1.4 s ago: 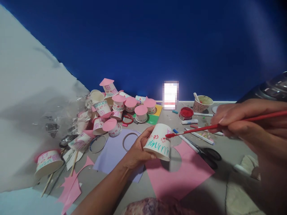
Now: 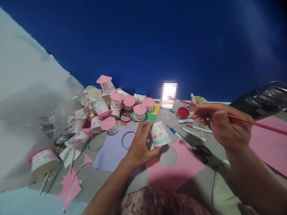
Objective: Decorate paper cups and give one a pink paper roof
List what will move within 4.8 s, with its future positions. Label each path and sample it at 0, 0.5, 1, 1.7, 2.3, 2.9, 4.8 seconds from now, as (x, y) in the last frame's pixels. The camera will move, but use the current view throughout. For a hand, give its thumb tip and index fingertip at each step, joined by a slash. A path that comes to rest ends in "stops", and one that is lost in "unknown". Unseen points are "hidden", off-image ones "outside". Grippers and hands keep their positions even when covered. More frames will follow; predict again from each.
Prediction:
long red paintbrush: (233, 117) (217, 132) (214, 136) (212, 139) (213, 137) (215, 136) (220, 135)
left hand: (159, 145)/(157, 122) (155, 145)/(153, 123) (159, 146)/(156, 124) (160, 147)/(155, 125) (161, 148)/(156, 125) (162, 149)/(157, 126) (163, 150)/(160, 127)
right hand: (213, 110)/(197, 108) (210, 126)/(197, 127) (198, 134)/(193, 133) (194, 137)/(190, 139) (196, 136)/(192, 137) (195, 134)/(191, 134) (202, 132)/(199, 132)

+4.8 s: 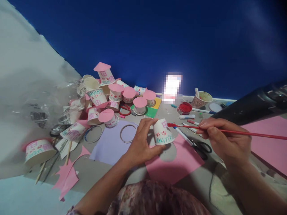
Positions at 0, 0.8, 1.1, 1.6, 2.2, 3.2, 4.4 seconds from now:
decorated white paper cup: (163, 132) (163, 134) (163, 133) (164, 135) (164, 135) (165, 135) (167, 138)
long red paintbrush: (227, 131) (230, 132) (232, 132) (233, 136) (234, 133) (236, 134) (240, 135)
left hand: (162, 144)/(160, 121) (159, 145)/(162, 122) (161, 145)/(161, 122) (160, 147)/(162, 123) (162, 148)/(162, 123) (162, 149)/(162, 124) (161, 153)/(165, 125)
right hand: (207, 127)/(203, 127) (205, 131)/(201, 134) (205, 131)/(201, 135) (205, 134)/(201, 138) (209, 132)/(205, 135) (210, 132)/(207, 136) (212, 134)/(208, 137)

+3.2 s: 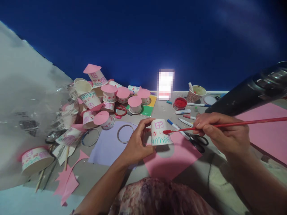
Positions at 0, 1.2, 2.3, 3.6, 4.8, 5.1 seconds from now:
long red paintbrush: (226, 125) (229, 125) (230, 125) (230, 127) (231, 124) (233, 117)
right hand: (202, 126)/(199, 130) (203, 127)/(199, 131) (206, 127)/(204, 131) (209, 127)/(209, 134) (205, 124)/(204, 127) (202, 121)/(201, 118)

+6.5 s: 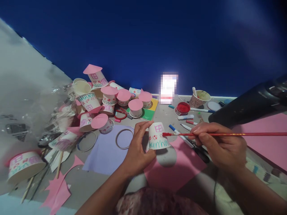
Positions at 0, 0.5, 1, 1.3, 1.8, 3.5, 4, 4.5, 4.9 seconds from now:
decorated white paper cup: (157, 136) (159, 137) (159, 137) (160, 138) (160, 138) (161, 139) (162, 138) (156, 131) (156, 130)
long red paintbrush: (226, 134) (222, 136) (225, 135) (226, 135) (226, 136) (235, 138) (245, 128) outside (266, 76)
left hand: (153, 149)/(156, 123) (151, 152)/(157, 124) (151, 152)/(156, 125) (152, 152)/(158, 125) (154, 152)/(157, 125) (155, 151)/(157, 125) (156, 152)/(158, 124) (154, 143)/(149, 120) (154, 141)/(148, 120)
right hand: (198, 133)/(195, 135) (195, 135)/(192, 138) (198, 134)/(196, 137) (198, 134)/(196, 136) (201, 135)/(198, 137) (207, 134)/(204, 139) (219, 122)/(216, 122) (241, 111)/(232, 108) (212, 90)/(207, 96)

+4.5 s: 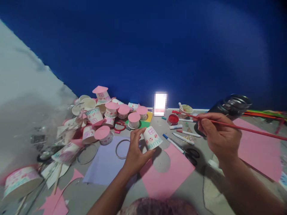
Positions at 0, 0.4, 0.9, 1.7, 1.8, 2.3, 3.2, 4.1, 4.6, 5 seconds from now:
decorated white paper cup: (152, 138) (152, 137) (150, 137) (157, 137) (161, 140) (166, 139) (160, 146) (155, 140) (153, 140) (152, 138)
long red paintbrush: (226, 125) (215, 99) (179, 99) (177, 96) stops
left hand: (151, 149)/(147, 129) (151, 147)/(146, 129) (150, 144)/(143, 128) (151, 148)/(154, 125) (156, 150)/(160, 125) (166, 154)/(158, 130) (161, 158)/(158, 134) (152, 146)/(149, 133) stops
right hand: (202, 119)/(199, 118) (190, 105)/(188, 110) (173, 107)/(175, 103) (166, 154)/(166, 122) (167, 151)/(164, 125) (172, 158)/(163, 127) (165, 157)/(159, 132) (188, 137)/(189, 139) (187, 135)/(186, 135) (188, 131)/(187, 132)

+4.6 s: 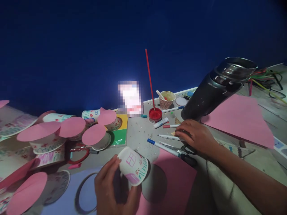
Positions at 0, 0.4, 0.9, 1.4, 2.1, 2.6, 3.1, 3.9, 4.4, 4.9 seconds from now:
decorated white paper cup: (133, 165) (130, 163) (130, 160) (131, 159) (131, 159) (126, 150) (124, 171) (122, 192) (122, 193) (125, 184)
white marker with pink end: (177, 126) (179, 126) (183, 144) (183, 186) (179, 161) (184, 152) (237, 177) outside outside outside
pink marker cap: (166, 127) (166, 125) (164, 135) (161, 189) (133, 184) (135, 181) (135, 181) hidden hidden hidden
left hand: (129, 175)/(118, 160) (131, 172)/(118, 157) (131, 169)/(129, 159) (163, 195)/(162, 187) (127, 189)/(129, 175) (129, 158)/(118, 142) (124, 187)/(110, 155) (128, 204)/(116, 172) (127, 206)/(115, 174) (123, 205)/(114, 169)
right hand: (176, 132)/(176, 131) (177, 127)/(175, 127) (181, 142)/(172, 138) (179, 188)/(169, 185) (179, 162)/(169, 155) (181, 154)/(171, 150) (214, 168)/(196, 159) outside outside (160, 204)/outside

